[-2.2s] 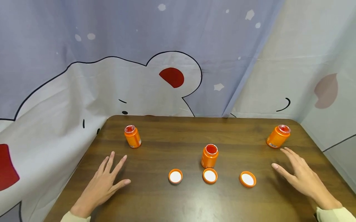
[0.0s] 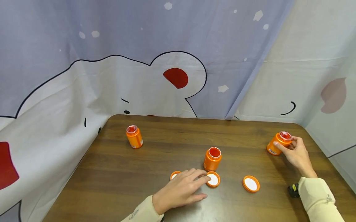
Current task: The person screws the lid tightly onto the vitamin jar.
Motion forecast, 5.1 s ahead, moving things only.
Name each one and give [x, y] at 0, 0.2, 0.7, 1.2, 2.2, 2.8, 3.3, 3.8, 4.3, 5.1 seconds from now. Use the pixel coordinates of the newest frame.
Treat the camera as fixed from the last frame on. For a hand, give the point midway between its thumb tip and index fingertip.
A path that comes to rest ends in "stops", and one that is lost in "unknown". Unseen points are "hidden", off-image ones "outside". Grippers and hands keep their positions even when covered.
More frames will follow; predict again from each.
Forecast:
orange vitamin jar: [279, 143] [277, 144] [272, 146] [265, 149] [256, 156] [254, 157] [251, 159] [249, 160] [249, 160] [256, 154]
orange lid with white liner: [251, 184] [251, 184] [251, 184] [251, 184] [251, 184] [253, 182] [253, 183] [253, 184] [255, 183] [254, 158]
left hand: [207, 186] [211, 187] [221, 188] [232, 184] [246, 192] [257, 192] [255, 192] [255, 189] [256, 188] [254, 157]
right hand: [281, 139] [279, 139] [272, 142] [263, 146] [255, 153] [253, 155] [250, 157] stops

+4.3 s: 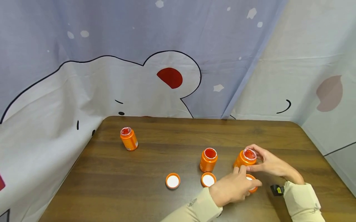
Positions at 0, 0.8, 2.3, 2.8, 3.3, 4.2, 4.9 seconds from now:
orange vitamin jar: [245, 160] [252, 154] [247, 163] stops
orange lid with white liner: [251, 184] [250, 159] [250, 155] stops
left hand: [252, 188] [250, 157] [247, 151] stops

